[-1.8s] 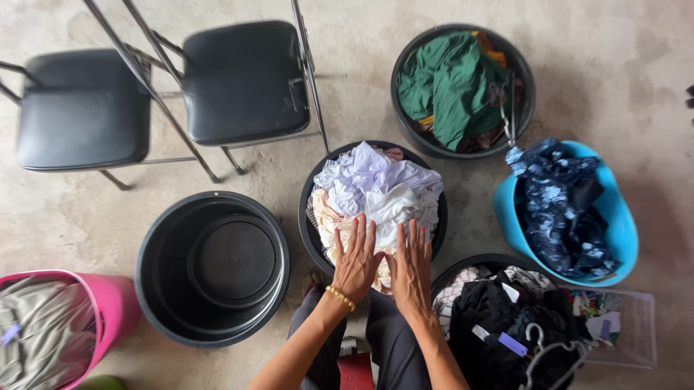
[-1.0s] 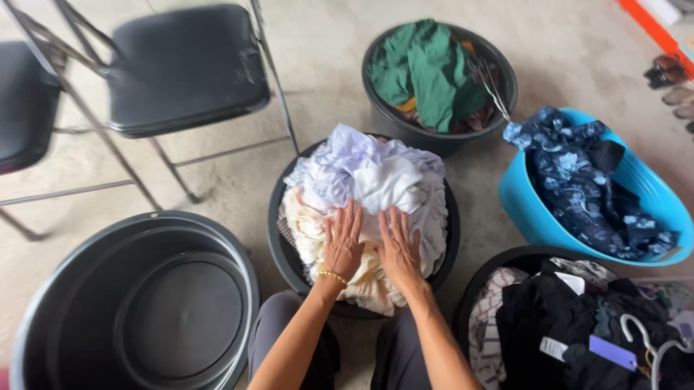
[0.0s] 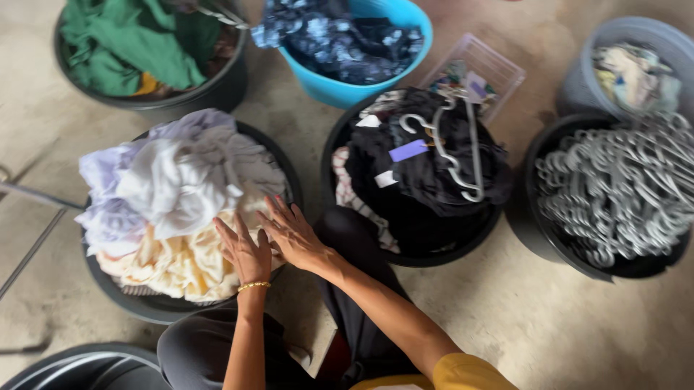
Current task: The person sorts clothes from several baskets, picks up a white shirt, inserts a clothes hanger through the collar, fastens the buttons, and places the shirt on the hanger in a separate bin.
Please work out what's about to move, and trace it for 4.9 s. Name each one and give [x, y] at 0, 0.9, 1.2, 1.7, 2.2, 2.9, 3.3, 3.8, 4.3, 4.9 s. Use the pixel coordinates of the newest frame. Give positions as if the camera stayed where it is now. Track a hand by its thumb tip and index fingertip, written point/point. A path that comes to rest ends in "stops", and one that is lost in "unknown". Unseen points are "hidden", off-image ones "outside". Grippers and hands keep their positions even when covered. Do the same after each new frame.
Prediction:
black basin of light-colored clothes: [191, 217] [191, 217] [191, 217] [191, 217] [191, 217] [191, 217] [191, 217] [245, 210] [241, 211] [211, 221]
left hand: [265, 232]/[237, 211] [199, 253]/[174, 250] [203, 273]/[179, 291] [254, 285]/[243, 300] [253, 267]/[212, 286] [255, 247]/[205, 231] [256, 247]/[206, 233] [247, 245]/[220, 239] [251, 247]/[222, 241] [236, 266]/[230, 253]
right hand: [272, 242]/[259, 212] [258, 216]/[253, 174] [272, 216]/[267, 184] [273, 206]/[262, 185] [271, 199]/[260, 163] [269, 206]/[223, 197] [290, 165]/[293, 153] [331, 186]/[339, 186] [324, 176]/[333, 173] [280, 240]/[256, 223]

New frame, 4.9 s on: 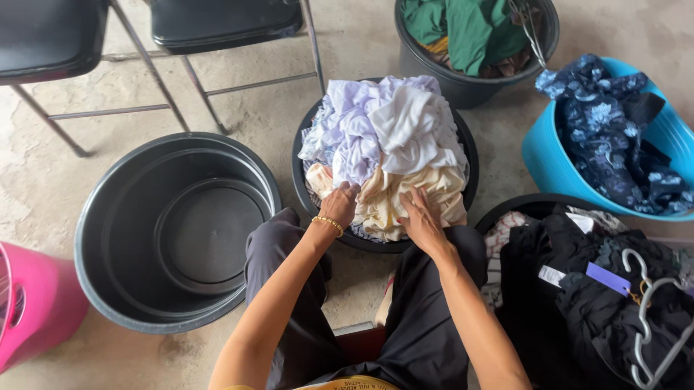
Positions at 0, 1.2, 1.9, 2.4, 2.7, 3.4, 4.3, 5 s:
black basin of dark clothes: [591, 298] [591, 298] [591, 298] [591, 298] [591, 298] [551, 317] [558, 282] [556, 241]
left hand: [352, 201]/[357, 190] [373, 205]/[377, 184] [449, 251]/[462, 245] [523, 313]/[543, 314] [577, 364]/[591, 361] [446, 286]/[462, 274] [464, 239]/[480, 218] [484, 190]/[499, 178]
right hand: [399, 220]/[399, 192] [411, 219]/[419, 201] [445, 281]/[454, 270] [512, 348]/[533, 338] outside outside [544, 373]/[556, 382] [533, 323]/[535, 329]

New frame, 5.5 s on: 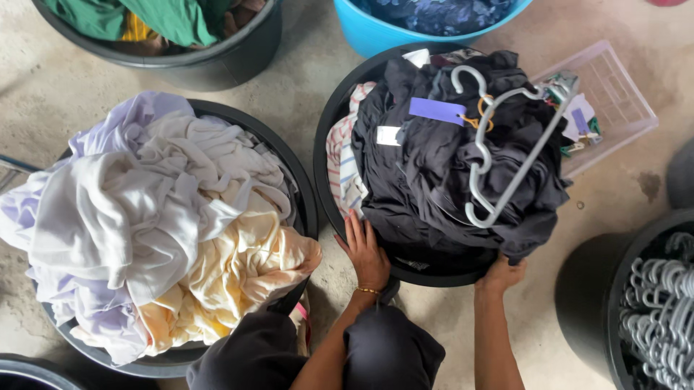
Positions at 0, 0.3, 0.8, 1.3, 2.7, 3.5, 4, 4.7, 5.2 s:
black basin of dark clothes: [436, 165] [436, 152] [423, 141] [428, 133] [385, 143] stops
white plastic basket of clothespins: [591, 108] [591, 108] [591, 108] [591, 108] [583, 182] [524, 284] [473, 363] [573, 388] [267, 280]
left hand: [378, 245]/[367, 219] [358, 219]/[355, 195] [429, 244]/[419, 216] [494, 232]/[515, 206] [504, 232]/[518, 216] [441, 279]/[441, 288] [419, 318]/[406, 296] [404, 373]/[395, 333] outside
right hand: [506, 241]/[512, 244] [487, 244]/[497, 248] [456, 233]/[468, 240] [458, 229]/[453, 225] [544, 260]/[541, 264] [499, 329]/[509, 315] [468, 372]/[471, 351] outside/[516, 387] [409, 370]/[402, 316]

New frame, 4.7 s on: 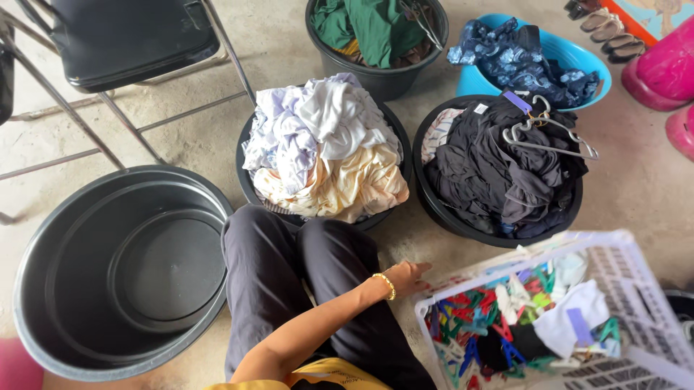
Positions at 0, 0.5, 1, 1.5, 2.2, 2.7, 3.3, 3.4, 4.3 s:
white plastic basket of clothespins: [548, 320] [430, 132] [189, 46] [151, 17] [158, 26] stops
left hand: [427, 285]/[429, 263] [294, 199]/[316, 186] [135, 109]/[106, 106] [108, 56]/[81, 57] [112, 58]/[83, 74] [340, 170]/[337, 156] [447, 234]/[448, 230] [443, 226]/[443, 222] [282, 218]/[266, 235]
right hand: [489, 364]/[498, 347] [458, 237]/[463, 212] [265, 85]/[262, 71] [206, 11]/[206, 9] [214, 58]/[235, 31] [332, 186]/[334, 165] [450, 238]/[455, 230] [457, 248]/[462, 243] [394, 169]/[406, 160]

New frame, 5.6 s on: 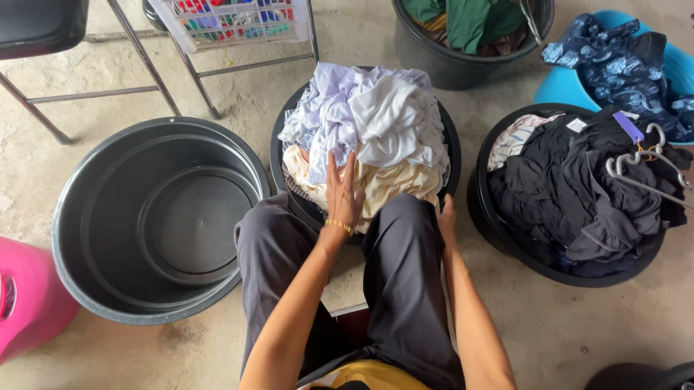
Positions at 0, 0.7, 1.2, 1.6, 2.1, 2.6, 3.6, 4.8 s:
black tub of gray hangers: [640, 379] [640, 379] [640, 379] outside outside [594, 388] [501, 371] [503, 377]
left hand: [362, 188]/[350, 151] [369, 183]/[368, 163] [537, 283]/[544, 278] [520, 329]/[529, 323] outside [492, 332]/[505, 328] [459, 305]/[458, 290] [530, 388]/[490, 359]
right hand: [420, 196]/[437, 181] [376, 169]/[376, 146] [564, 321]/[566, 317] outside [566, 387]/outside [497, 337]/[516, 332] [468, 342]/[480, 325] outside

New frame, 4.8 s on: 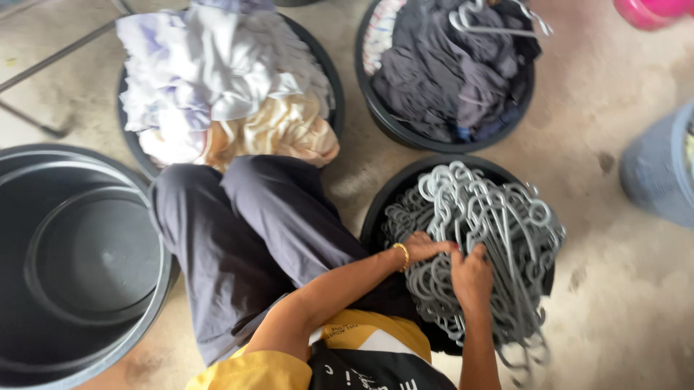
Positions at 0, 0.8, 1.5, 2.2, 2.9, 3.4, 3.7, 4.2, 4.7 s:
large bunch of gray hangers: [488, 244] [381, 114] [356, 90] [352, 85] [341, 75] stops
small bunch of gray hangers: hidden hidden hidden hidden [376, 2] [381, 60] [352, 13] [174, 130] [273, 84]
left hand: [454, 247]/[425, 243] [356, 145]/[354, 154] [339, 112]/[330, 126] [342, 109]/[322, 114] [357, 113]/[349, 88] [347, 117]/[343, 84] [299, 119]/[287, 88] [204, 137]/[186, 107] [236, 146]/[232, 124]
right hand: [456, 247]/[476, 251] [361, 144]/[374, 133] [342, 110]/[354, 104] [362, 98]/[378, 78] [393, 43]/[394, 43] [388, 76]/[387, 77] [371, 55]/[366, 57] [224, 175]/[224, 167] [300, 129]/[301, 126]

